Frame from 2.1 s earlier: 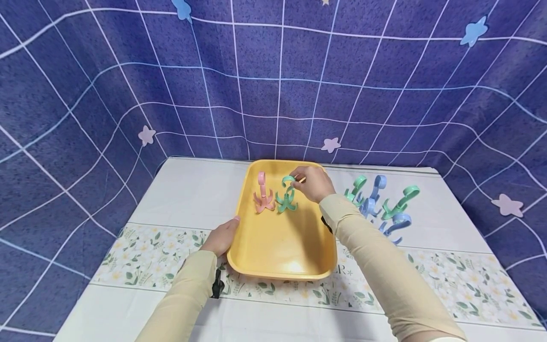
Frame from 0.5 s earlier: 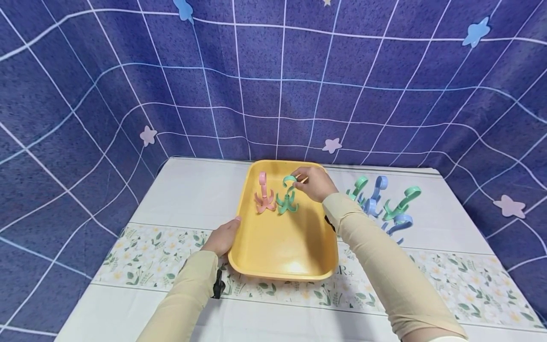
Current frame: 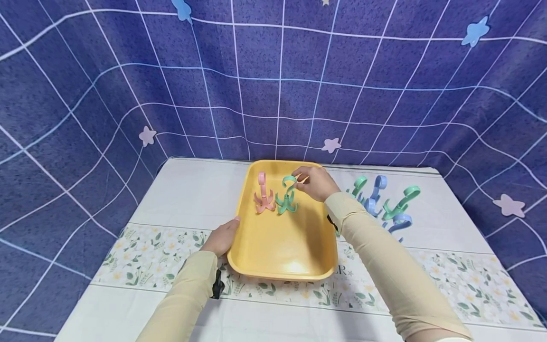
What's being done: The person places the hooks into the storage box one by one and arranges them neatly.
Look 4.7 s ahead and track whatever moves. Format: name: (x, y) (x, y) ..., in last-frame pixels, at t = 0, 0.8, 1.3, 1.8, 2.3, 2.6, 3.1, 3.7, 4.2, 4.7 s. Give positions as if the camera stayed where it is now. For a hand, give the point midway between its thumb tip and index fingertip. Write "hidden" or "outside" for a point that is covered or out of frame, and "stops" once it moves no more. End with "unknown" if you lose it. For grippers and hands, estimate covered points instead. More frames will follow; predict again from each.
right hand: (288, 181) (296, 178) (300, 177) (306, 177) (320, 176) (330, 177) (347, 180) (370, 188) (381, 198) (391, 211)

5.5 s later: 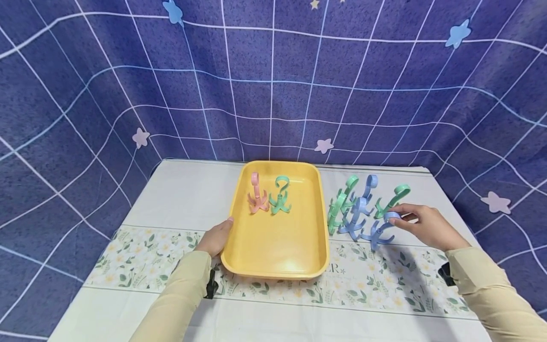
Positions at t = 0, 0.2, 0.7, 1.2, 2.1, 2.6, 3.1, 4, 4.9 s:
blue plastic claw hook: (379, 231) (379, 231) (378, 230) (381, 230) (385, 219) (389, 206) (386, 195) (358, 181) (338, 176)
right hand: (382, 216) (383, 218) (386, 219) (386, 219) (394, 201) (403, 188) (401, 174) (376, 159) (351, 157)

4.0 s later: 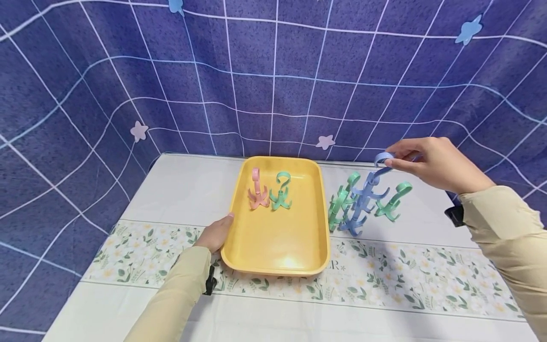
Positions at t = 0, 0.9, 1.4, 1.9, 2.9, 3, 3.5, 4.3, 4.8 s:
blue plastic claw hook: (369, 184) (348, 178) (333, 181) (321, 184) (310, 191) (310, 191) (306, 194) (303, 194) (301, 195)
right hand: (381, 158) (355, 155) (338, 156) (324, 161) (310, 171) (309, 172) (307, 175) (302, 177) (299, 179)

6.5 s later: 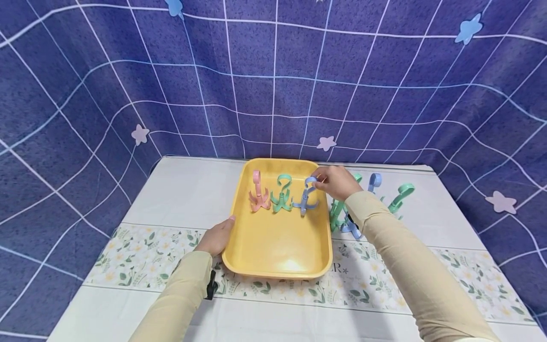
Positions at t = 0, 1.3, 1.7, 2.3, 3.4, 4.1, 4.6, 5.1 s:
right hand: (307, 181) (315, 179) (320, 180) (332, 180) (364, 172) (391, 176) (400, 184) (400, 190)

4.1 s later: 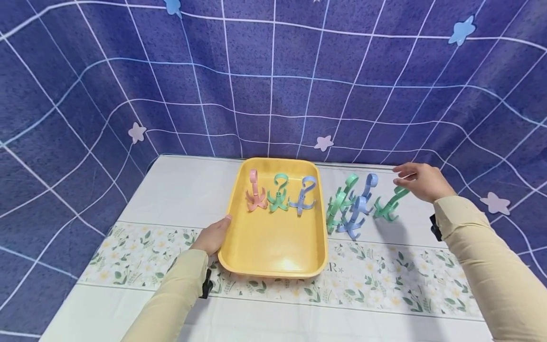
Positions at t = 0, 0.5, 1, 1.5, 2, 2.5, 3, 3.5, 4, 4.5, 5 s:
green plastic claw hook: (389, 205) (389, 205) (390, 204) (390, 206) (391, 204) (397, 189) (391, 175) (359, 168) (315, 174) (288, 189) (266, 200)
right hand: (387, 176) (396, 184) (396, 190) (397, 190) (400, 185) (407, 166) (401, 148) (368, 141) (317, 147) (283, 164) (260, 181)

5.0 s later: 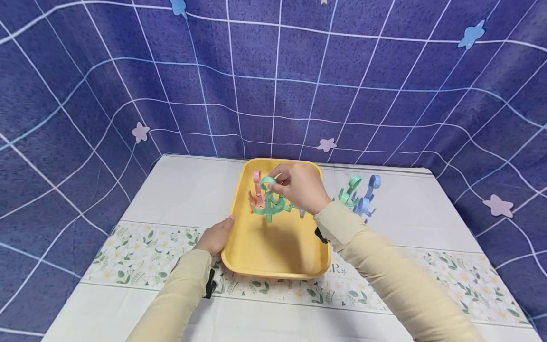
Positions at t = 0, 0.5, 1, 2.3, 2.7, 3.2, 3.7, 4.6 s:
green plastic claw hook: (269, 201) (262, 210) (259, 214) stops
right hand: (263, 182) (255, 193) (254, 198) (260, 195) (279, 184) (305, 176) (334, 175) (357, 203)

